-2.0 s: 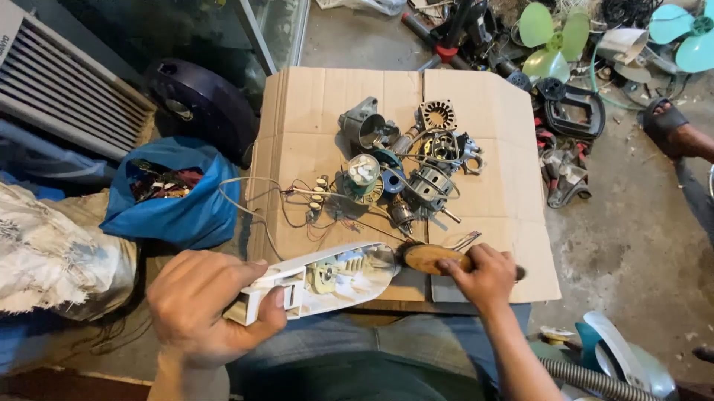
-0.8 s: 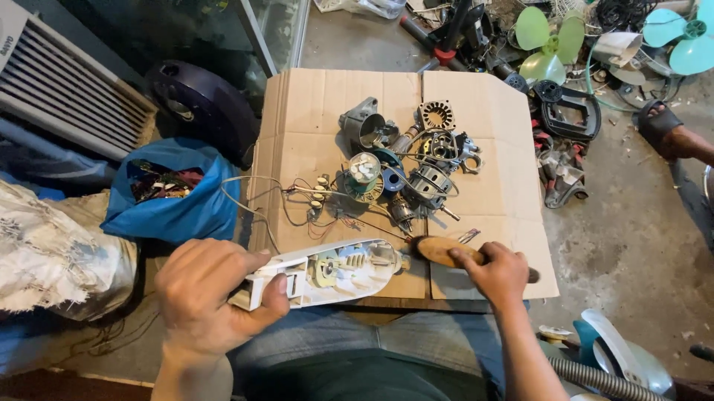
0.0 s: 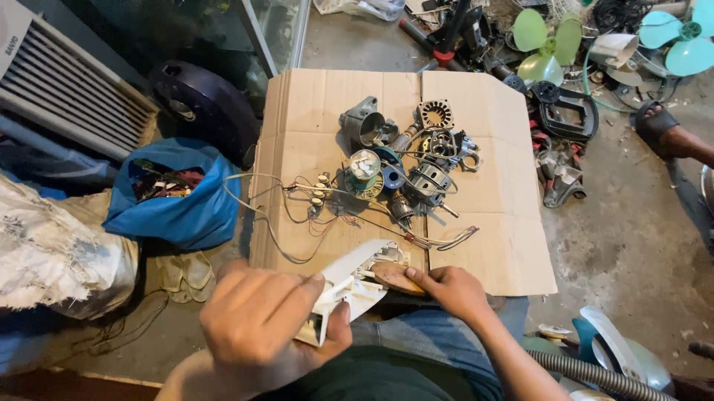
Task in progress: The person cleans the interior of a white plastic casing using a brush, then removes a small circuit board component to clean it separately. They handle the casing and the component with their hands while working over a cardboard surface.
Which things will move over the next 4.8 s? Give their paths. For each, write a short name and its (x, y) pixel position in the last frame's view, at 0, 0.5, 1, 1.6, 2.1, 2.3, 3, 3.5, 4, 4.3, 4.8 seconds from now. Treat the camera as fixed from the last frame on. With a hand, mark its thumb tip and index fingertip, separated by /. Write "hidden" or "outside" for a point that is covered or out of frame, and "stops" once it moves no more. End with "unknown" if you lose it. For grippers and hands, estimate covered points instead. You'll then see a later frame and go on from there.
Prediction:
white plastic casing: (344, 287) (334, 278) (342, 288) (331, 279) (338, 268) (334, 270) (333, 277) (335, 270) (332, 263) (341, 268) (310, 256)
wooden brush with black bristles: (418, 282) (413, 286) (415, 283) (412, 290) (403, 273) (376, 277) (374, 284) (382, 267) (415, 253) (399, 271) (399, 257)
left hand: (340, 303)/(323, 288) (325, 288)/(305, 272) (324, 326)/(307, 297) (309, 299)/(297, 275) (244, 272)/(267, 237) (242, 280)/(271, 241) (246, 287)/(268, 267) (258, 267)/(272, 255) (235, 242)/(256, 235) (261, 255)/(276, 245) (195, 226)/(226, 221)
right hand: (408, 270)/(443, 294) (405, 276)/(444, 291) (401, 273)/(434, 297) (403, 289)/(443, 297) (403, 272)/(428, 286) (372, 276)/(402, 290) (366, 280)/(404, 301) (370, 266)/(408, 277) (390, 266)/(428, 255) (373, 287)/(414, 278) (404, 256)/(404, 262)

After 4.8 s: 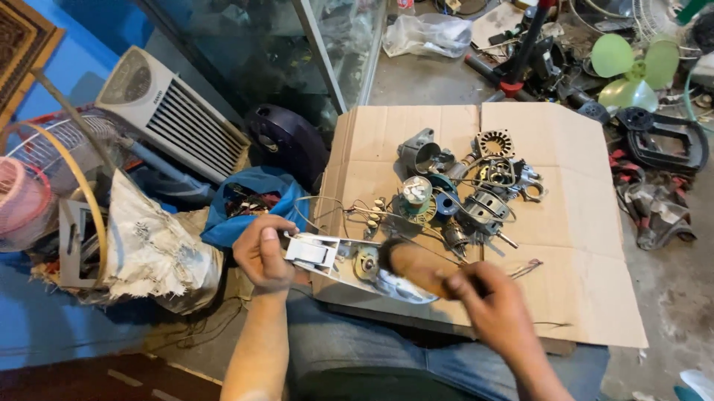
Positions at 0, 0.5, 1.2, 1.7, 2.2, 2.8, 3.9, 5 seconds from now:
white plastic casing: (359, 265) (350, 278) (355, 293) (368, 285) (359, 289) (383, 283) (387, 288) (379, 251)
wooden brush with black bristles: (446, 278) (425, 280) (418, 288) (445, 290) (481, 264) (503, 278) (512, 259) (482, 301)
left hand: (270, 231)/(293, 229) (270, 247)/(297, 241) (296, 282)/(323, 261) (294, 273)/(318, 256) (277, 297)/(295, 262) (287, 268)/(304, 265) (369, 290)/(372, 265) (390, 276)/(389, 264)
right hand: (451, 278)/(452, 285) (417, 288)/(441, 296) (418, 301)/(439, 300) (438, 299)/(466, 312) (493, 271)/(493, 293) (498, 295)/(509, 293) (474, 282)/(500, 276) (482, 333)/(488, 294)

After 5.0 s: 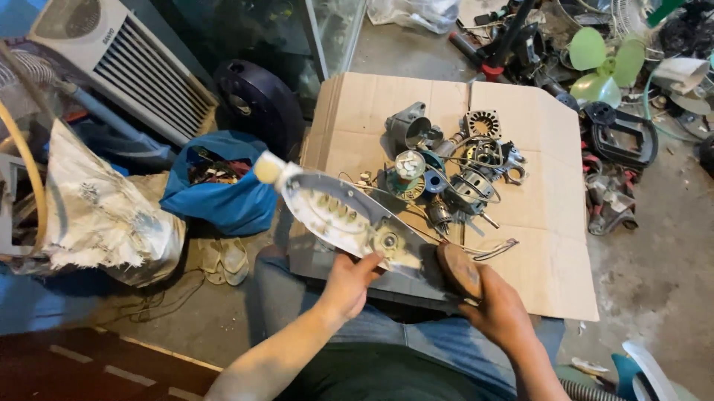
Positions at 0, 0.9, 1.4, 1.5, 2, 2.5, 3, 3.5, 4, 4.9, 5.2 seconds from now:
white plastic casing: (368, 226) (410, 254) (424, 251) (433, 249) (438, 248) stops
wooden brush with black bristles: (465, 278) (506, 271) (485, 277) (457, 280) (411, 264) (452, 259) (435, 252) (426, 254) (433, 251) (438, 263) (453, 265)
left hand: (379, 252)/(376, 240) (337, 261)/(300, 219) (350, 261)/(349, 237) (354, 259)/(354, 230) (357, 259)/(366, 228) stops
right hand: (463, 310)/(471, 272) (508, 288)/(510, 264) (486, 295)/(498, 273) (455, 305)/(476, 294) (402, 272)/(420, 256) (467, 267)/(449, 243) (434, 263)/(429, 247) (425, 265)/(426, 265) (432, 263)/(440, 263) (436, 273)/(438, 262) (448, 274)/(453, 270)

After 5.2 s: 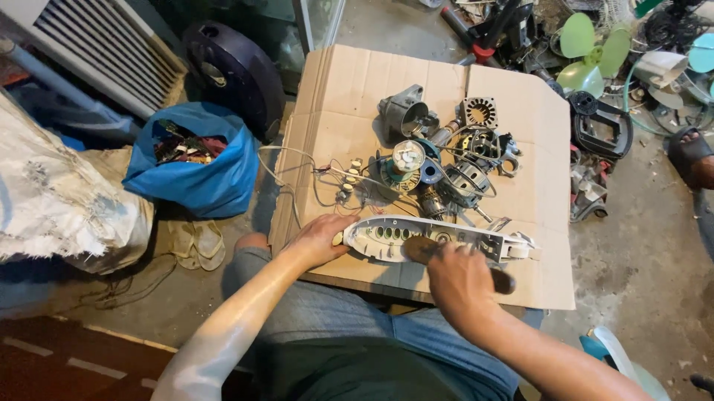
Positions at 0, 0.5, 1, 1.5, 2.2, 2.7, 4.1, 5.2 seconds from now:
white plastic casing: (435, 239) (433, 241) (433, 238) (434, 239) (435, 235) (437, 235) (432, 252) (418, 192)
wooden brush with black bristles: (448, 261) (457, 271) (422, 253) (413, 254) (433, 249) (415, 249) (501, 255) (471, 257)
left hand: (346, 249)/(357, 218) (346, 252)/(357, 220) (346, 251)/(354, 220) (346, 252)/(354, 220) (346, 251)/(354, 221) (345, 252)/(355, 221) (419, 252)/(424, 235) (393, 252)/(378, 203)
right hand: (444, 270)/(448, 265) (462, 273)/(462, 284) (417, 263)/(425, 247) (414, 268)/(416, 252) (434, 257)/(426, 249) (421, 263)/(418, 261) (502, 282)/(519, 257) (429, 281)/(436, 255)

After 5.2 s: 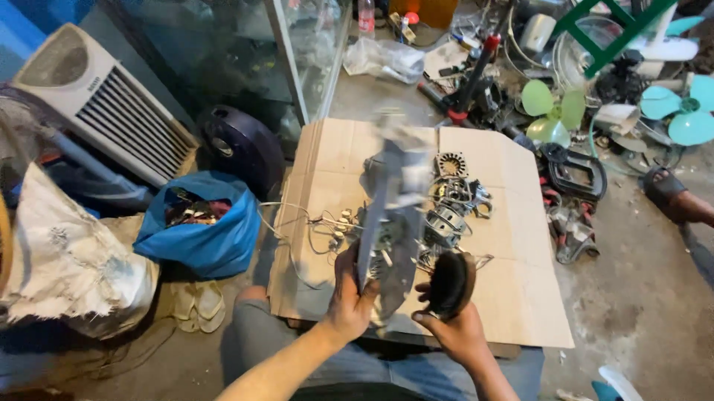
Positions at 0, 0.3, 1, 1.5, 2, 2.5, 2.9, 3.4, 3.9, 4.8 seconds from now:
white plastic casing: (390, 228) (337, 244) (352, 285) (369, 284) stops
wooden brush with black bristles: (451, 290) (440, 273) (433, 284) (433, 274) (455, 262) (473, 292) (459, 290) (468, 285) stops
left hand: (372, 283)/(358, 241) (370, 301)/(337, 256) (348, 293)/(329, 310) (375, 315)/(366, 259) (386, 304)/(374, 259) (396, 308)/(393, 261) (400, 308)/(396, 263) stops
right hand: (415, 316)/(419, 291) (410, 284)/(411, 274) (438, 300)/(433, 280) (440, 294)/(437, 275) (455, 284)/(469, 256) (472, 297)/(465, 287) (454, 293)/(455, 285) (452, 286)/(445, 295) (463, 287)/(469, 291) (451, 283)/(451, 295)

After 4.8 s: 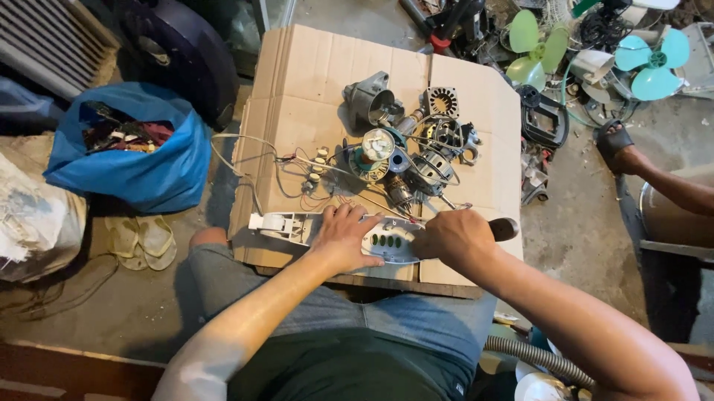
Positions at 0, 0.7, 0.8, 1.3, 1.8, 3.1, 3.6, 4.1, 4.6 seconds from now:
wooden brush with black bristles: (460, 236) (477, 221) (471, 229) (467, 246) (460, 243) (466, 215) (480, 210) (449, 232) (465, 226)
right hand: (440, 238)/(438, 250) (466, 227)/(468, 230) (461, 233)/(468, 235) (464, 251)/(466, 255) (451, 245)/(452, 252) (459, 222)/(457, 225) (469, 215)/(466, 218) (435, 243)/(434, 240) (447, 238)/(448, 243)

